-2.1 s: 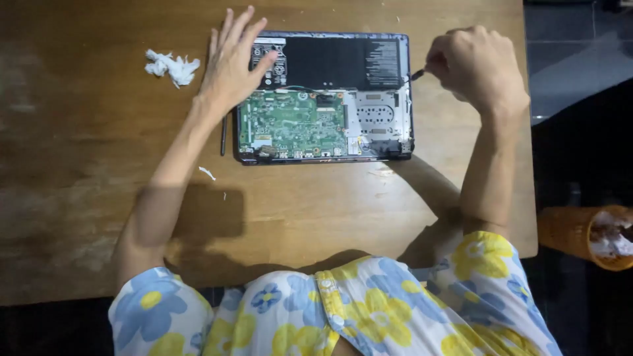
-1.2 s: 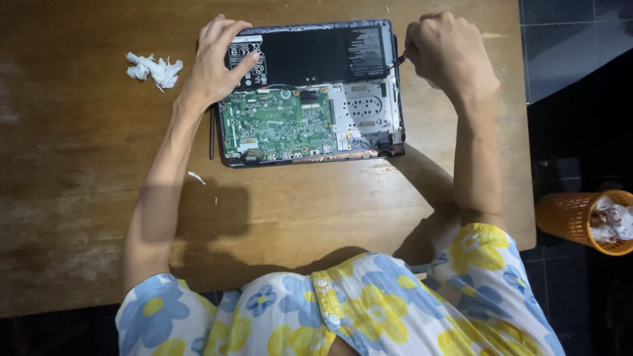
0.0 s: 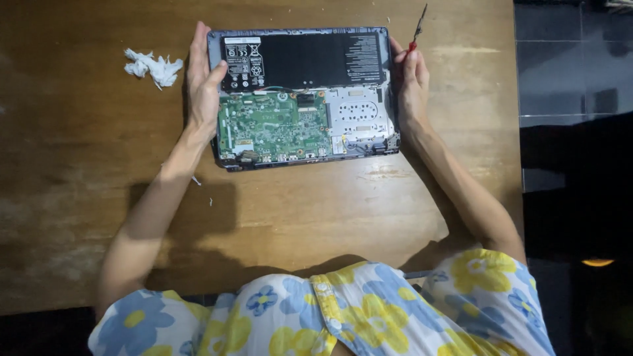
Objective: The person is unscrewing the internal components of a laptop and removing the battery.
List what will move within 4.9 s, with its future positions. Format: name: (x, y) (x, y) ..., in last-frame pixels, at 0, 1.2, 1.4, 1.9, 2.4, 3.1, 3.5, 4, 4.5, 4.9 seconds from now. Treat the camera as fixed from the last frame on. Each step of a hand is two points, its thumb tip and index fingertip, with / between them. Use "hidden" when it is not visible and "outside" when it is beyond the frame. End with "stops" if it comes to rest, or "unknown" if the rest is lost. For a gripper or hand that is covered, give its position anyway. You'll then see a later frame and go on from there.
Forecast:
red-handled screwdriver: (414, 42) (410, 72) (409, 71) (399, 71) stops
left hand: (225, 66)/(200, 24) (229, 73)/(204, 29) (230, 74)/(205, 29) stops
right hand: (412, 53)/(397, 62) (415, 67)/(414, 67) (414, 68)/(412, 67) (409, 64)/(410, 59) (400, 63)/(421, 60) (401, 61)/(410, 59) (408, 56)/(419, 55) (404, 67)/(414, 55) (403, 69)/(420, 56) (403, 79)/(413, 46)

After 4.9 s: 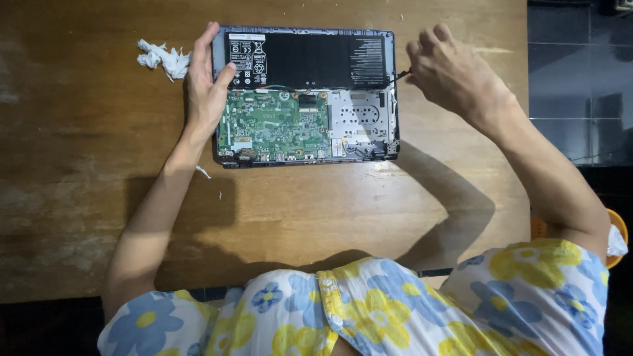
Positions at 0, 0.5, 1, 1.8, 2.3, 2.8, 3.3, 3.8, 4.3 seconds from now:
red-handled screwdriver: (408, 72) (404, 74) (409, 74) (404, 77) (406, 76) (413, 84) (360, 108) (363, 102) (358, 93)
left hand: (234, 69)/(216, 26) (235, 70)/(216, 27) (234, 69)/(217, 27) (235, 69)/(221, 31) (234, 70)/(223, 32) (257, 70)/(255, 34) (315, 111)/(320, 111) (332, 103)/(338, 87) (318, 137)/(325, 117)
right hand: (408, 83)/(420, 51) (402, 82)/(418, 57) (417, 73)/(425, 67) (416, 74)/(405, 55) (422, 73)/(409, 61) (404, 87)/(406, 83) (354, 114)/(355, 105) (354, 106)/(358, 104) (355, 94)/(354, 91)

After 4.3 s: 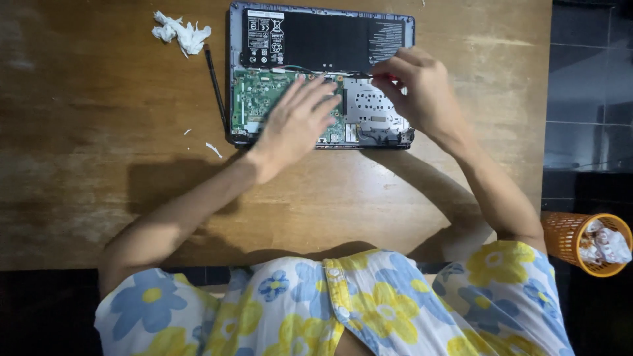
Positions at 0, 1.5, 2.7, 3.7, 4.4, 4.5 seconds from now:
red-handled screwdriver: (377, 76) (359, 73) (348, 73) stops
left hand: (332, 121)/(341, 101) (351, 146)/(346, 101) stops
right hand: (374, 77)/(373, 73) (363, 69)/(366, 73) (357, 62)/(370, 56) (369, 56)/(370, 67) (361, 55)/(374, 71) (358, 42)/(375, 74)

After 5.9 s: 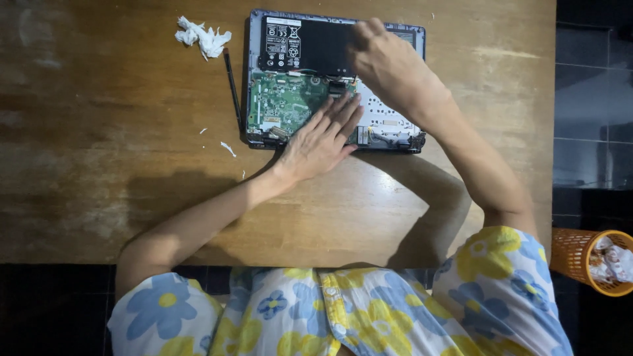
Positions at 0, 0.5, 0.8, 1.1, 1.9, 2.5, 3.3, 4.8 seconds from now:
red-handled screwdriver: (356, 76) (356, 75) (366, 73) (360, 75) hidden hidden hidden (370, 70)
left hand: (360, 148)/(361, 106) (335, 156)/(354, 139) (329, 156)/(354, 140) (342, 185)/(362, 174) (328, 286)/(352, 275) (301, 259)/(315, 252) (340, 263)/(344, 256) (218, 180)/(205, 170)
right hand: (363, 58)/(360, 56) (367, 55)/(363, 62) (390, 59)/(381, 68) (370, 60)/(371, 54) (374, 65)/(379, 59) (388, 156)/(380, 156) (379, 38)/(365, 39) (380, 52)/(381, 50)

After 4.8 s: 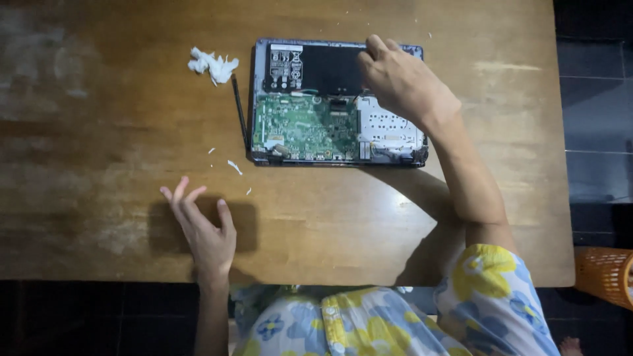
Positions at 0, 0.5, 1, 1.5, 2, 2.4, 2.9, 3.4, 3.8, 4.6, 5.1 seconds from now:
red-handled screwdriver: (363, 92) (366, 84) (365, 88) (363, 93) (357, 88) (359, 86) (378, 73) (390, 50) (385, 55) (346, 82) (346, 82)
left hand: (218, 200)/(206, 192) (227, 204)/(215, 188) (220, 134)/(227, 128) (334, 86)/(340, 69) (356, 96)/(362, 87) (358, 93)/(365, 85) (347, 66)/(358, 60) (352, 72)/(355, 62) (343, 57)/(347, 50) (316, 102)/(319, 93) (316, 99)/(319, 91)
right hand: (372, 75)/(372, 73) (381, 74)/(369, 73) (381, 68)/(376, 72) (368, 74)/(368, 75) (360, 70)/(375, 78) (352, 79)/(363, 67) (373, 65)/(377, 64) (401, 30)/(405, 38) (395, 37)/(397, 44) (346, 81)/(348, 81) (345, 80)/(351, 79)

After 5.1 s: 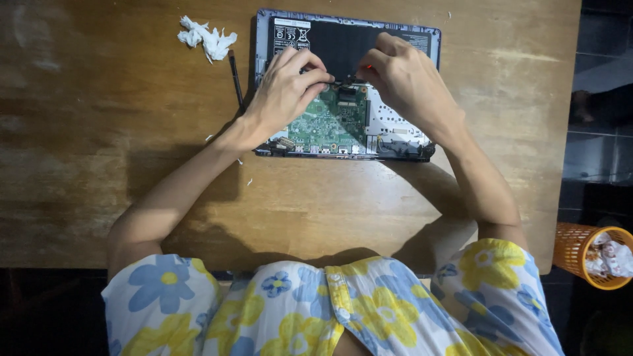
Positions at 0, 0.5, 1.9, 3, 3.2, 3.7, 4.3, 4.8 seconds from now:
red-handled screwdriver: (360, 72) (345, 82) (349, 76) (345, 71) (346, 72) (348, 67) (343, 70) (363, 53)
left hand: (325, 86)/(329, 78) (326, 89)/(329, 78) (344, 80)/(350, 67) (344, 82)/(349, 69) (340, 79)/(349, 70) (346, 84)/(350, 71) (344, 82)/(344, 75) (343, 77)/(345, 65)
right hand: (359, 70)/(365, 69) (351, 79)/(359, 74) (334, 55)/(369, 54) (336, 65)/(349, 55) (350, 58)/(356, 61) (339, 83)/(351, 56) (344, 75)/(345, 64) (377, 38)/(380, 42)

